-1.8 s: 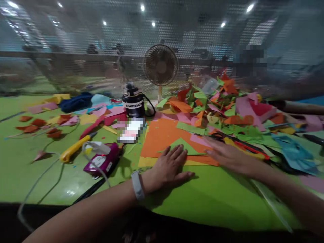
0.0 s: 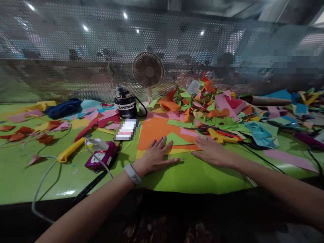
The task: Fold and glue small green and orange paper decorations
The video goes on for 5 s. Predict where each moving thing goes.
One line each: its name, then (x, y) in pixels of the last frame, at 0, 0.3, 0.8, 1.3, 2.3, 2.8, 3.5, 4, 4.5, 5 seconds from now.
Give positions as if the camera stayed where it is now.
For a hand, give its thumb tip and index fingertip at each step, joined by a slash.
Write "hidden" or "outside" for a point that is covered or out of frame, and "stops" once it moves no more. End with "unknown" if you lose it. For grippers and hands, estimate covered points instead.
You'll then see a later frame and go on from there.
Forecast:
folded green paper triangle: (175, 140) (173, 137) (174, 138) (175, 139) (175, 138) (174, 138) (170, 139) (173, 125) (165, 120) (170, 122)
left hand: (178, 162)/(172, 142) (178, 162)/(172, 143) (177, 163)/(172, 142) (177, 163)/(172, 142) (176, 143)/(169, 146) (176, 147)/(167, 149) (156, 147)/(143, 154) (172, 130)/(169, 139) (164, 119)/(162, 123) (171, 125)/(170, 129)
right hand: (191, 152)/(190, 140) (177, 143)/(183, 145) (178, 149)/(186, 147) (182, 143)/(191, 144) (176, 148)/(185, 147) (175, 148)/(185, 147) (177, 146)/(184, 144) (175, 133)/(179, 134) (179, 131)/(182, 134) (171, 135)/(175, 139)

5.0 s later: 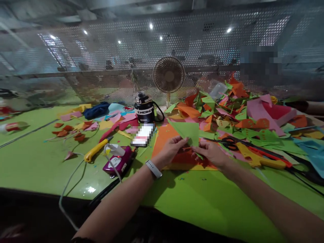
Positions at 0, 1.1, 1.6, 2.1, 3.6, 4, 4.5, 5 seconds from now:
folded green paper triangle: (189, 132) (195, 162) (199, 139) (194, 146) (182, 147) (188, 146) (191, 146) (191, 149)
left hand: (190, 137)/(187, 141) (197, 154)/(189, 160) (170, 121)/(172, 128) (189, 136)/(188, 137) (184, 140)/(182, 140) (185, 137)/(184, 138) (189, 138)/(187, 139) (192, 142)/(188, 138)
right hand: (189, 148)/(193, 152) (197, 141)/(200, 148) (211, 130)/(211, 139) (203, 137)/(204, 143) (196, 153)/(188, 152) (209, 145)/(202, 140) (199, 141)/(197, 139) (198, 143)/(196, 138)

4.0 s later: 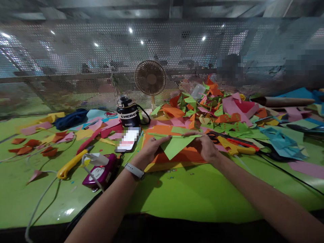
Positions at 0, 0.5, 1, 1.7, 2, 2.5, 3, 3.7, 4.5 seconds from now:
folded green paper triangle: (175, 144) (178, 144) (178, 148) (178, 145) (179, 144) (186, 144) (181, 159) stops
left hand: (171, 137)/(170, 138) (175, 137)/(174, 138) (178, 140)/(175, 137) (172, 139)/(171, 139) (168, 137)/(166, 138) (172, 144)/(170, 143) (182, 152)/(178, 155) stops
right hand: (194, 141)/(187, 137) (184, 138)/(182, 137) (183, 140)/(181, 136) (186, 138)/(184, 138) (187, 136)/(185, 136) (191, 132)/(191, 134) (181, 143)/(183, 144) (181, 142)/(184, 144) (183, 140)/(181, 143)

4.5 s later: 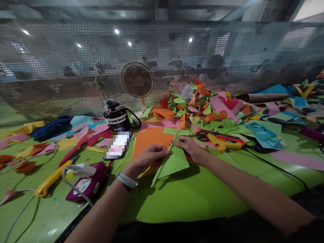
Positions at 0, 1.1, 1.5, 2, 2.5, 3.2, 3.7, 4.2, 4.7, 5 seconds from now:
folded green paper triangle: (173, 161) (158, 140) (157, 143) (163, 154) (160, 149) (162, 148) (165, 149) stops
right hand: (173, 141)/(172, 144) (174, 138)/(176, 142) (177, 138)/(177, 142) (170, 155)/(166, 152) (169, 146)/(170, 150) (169, 146)/(173, 151) (169, 145)/(175, 150) stops

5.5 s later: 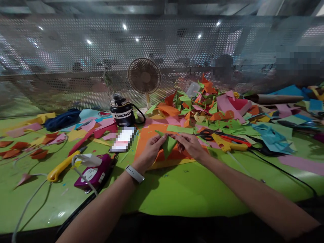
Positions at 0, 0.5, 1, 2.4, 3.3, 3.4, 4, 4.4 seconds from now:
folded green paper triangle: (169, 144) (169, 142) (170, 143) (165, 138) (167, 141) (167, 140) (159, 133) (163, 138)
left hand: (169, 136)/(171, 136) (169, 134)/(171, 132) (169, 134)/(172, 133) (160, 131)/(162, 130) (165, 132)/(167, 133) (163, 131)/(165, 132) (153, 126)/(153, 134) (160, 130)/(155, 130)
right hand: (176, 135)/(179, 142) (172, 140)/(173, 143) (173, 139)/(175, 144) (166, 153)/(170, 157) (168, 149)/(169, 150) (167, 149)/(170, 153) (176, 134)/(177, 137) (164, 154)/(166, 130)

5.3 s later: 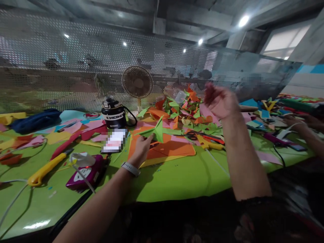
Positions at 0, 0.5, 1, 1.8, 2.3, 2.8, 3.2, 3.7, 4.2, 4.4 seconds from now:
folded green paper triangle: (156, 132) (157, 132) (159, 133) (158, 132) (165, 134) (163, 134) (151, 127) (154, 128) stops
black-handled scissors: (193, 136) (193, 136) (190, 133) (182, 130) (175, 133) (175, 134) (172, 143) (169, 148) stops
left hand: (157, 133)/(153, 137) (156, 135)/(152, 138) (157, 135)/(155, 137) (154, 134)/(153, 139) (165, 137)/(160, 139) (162, 137)/(157, 140) (151, 131)/(149, 131) (154, 132)/(153, 133) stops
right hand: (212, 89)/(211, 85) (239, 92)/(235, 89) (193, 137)/(190, 136) (178, 136)/(180, 136) (170, 138)/(175, 128) (170, 139)/(171, 135) (167, 148)/(168, 151) (165, 157)/(166, 156) stops

